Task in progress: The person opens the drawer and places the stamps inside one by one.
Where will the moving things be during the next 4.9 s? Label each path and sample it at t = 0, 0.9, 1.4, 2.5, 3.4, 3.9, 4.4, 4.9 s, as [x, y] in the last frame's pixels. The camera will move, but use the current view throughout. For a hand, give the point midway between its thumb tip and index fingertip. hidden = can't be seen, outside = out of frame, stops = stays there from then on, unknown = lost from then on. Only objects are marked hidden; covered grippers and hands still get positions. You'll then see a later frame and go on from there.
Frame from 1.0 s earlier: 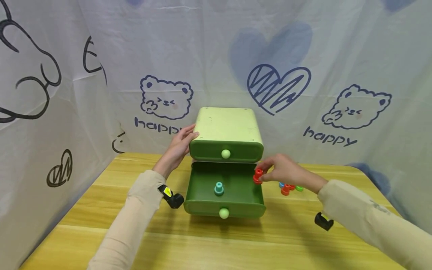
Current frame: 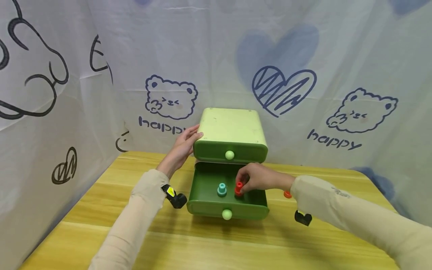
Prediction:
right hand: [237, 187] [233, 187] [231, 184] [265, 170] [286, 174] [287, 180] [284, 184] [283, 189]

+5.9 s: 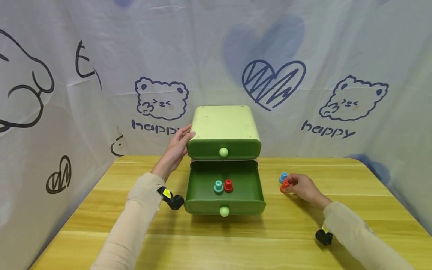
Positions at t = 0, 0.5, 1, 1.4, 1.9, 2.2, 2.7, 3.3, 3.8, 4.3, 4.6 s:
orange-red stamp: [285, 187] [281, 186] [276, 184] [274, 183] [273, 179] [273, 177] [271, 172] [261, 171] [253, 175] [245, 179] [241, 182]
right hand: [279, 184] [276, 184] [272, 181] [269, 180] [269, 176] [269, 173] [266, 169] [256, 168] [248, 172] [242, 177] [239, 180]

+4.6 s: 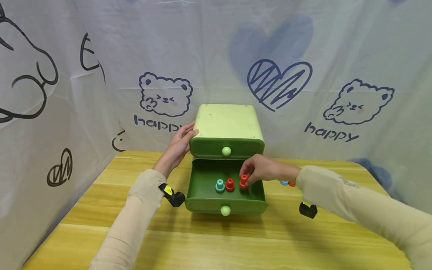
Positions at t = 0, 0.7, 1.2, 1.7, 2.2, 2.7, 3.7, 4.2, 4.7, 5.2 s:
green middle drawer: [226, 191] [226, 191] [226, 191] [226, 191] [226, 191] [226, 191] [226, 191] [227, 188] [228, 182] [226, 176]
right hand: [241, 180] [236, 182] [236, 182] [236, 176] [237, 186] [231, 206] [222, 212] [222, 206] [225, 194] [223, 186]

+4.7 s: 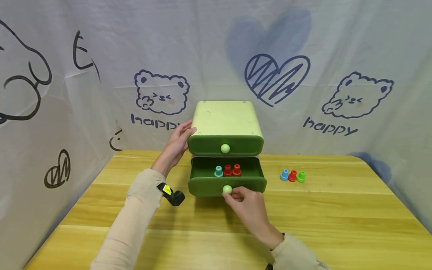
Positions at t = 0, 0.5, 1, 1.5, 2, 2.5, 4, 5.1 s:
green middle drawer: [227, 179] [225, 174] [225, 169] [225, 165] [225, 164] [225, 164] [224, 169] [224, 169]
right hand: [225, 192] [222, 183] [222, 175] [222, 170] [221, 169] [223, 168] [222, 186] [222, 189]

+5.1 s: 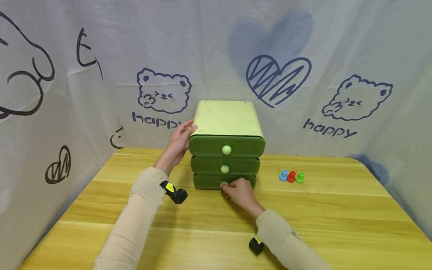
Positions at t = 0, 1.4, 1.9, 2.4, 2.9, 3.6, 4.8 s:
green bottom drawer: [224, 182] [225, 189] [224, 194] [225, 198] [225, 203] stops
right hand: [222, 188] [223, 197] [220, 204] [222, 211] [221, 220] [223, 229] [268, 184]

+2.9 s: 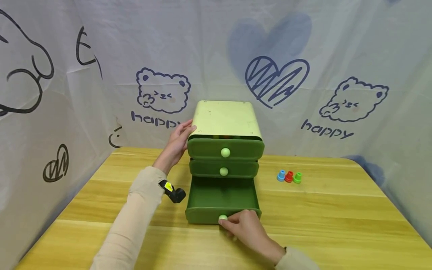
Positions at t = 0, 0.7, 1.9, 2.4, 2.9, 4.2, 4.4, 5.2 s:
right hand: [219, 220] [222, 228] [266, 183] [290, 171] [294, 172] [290, 176] stops

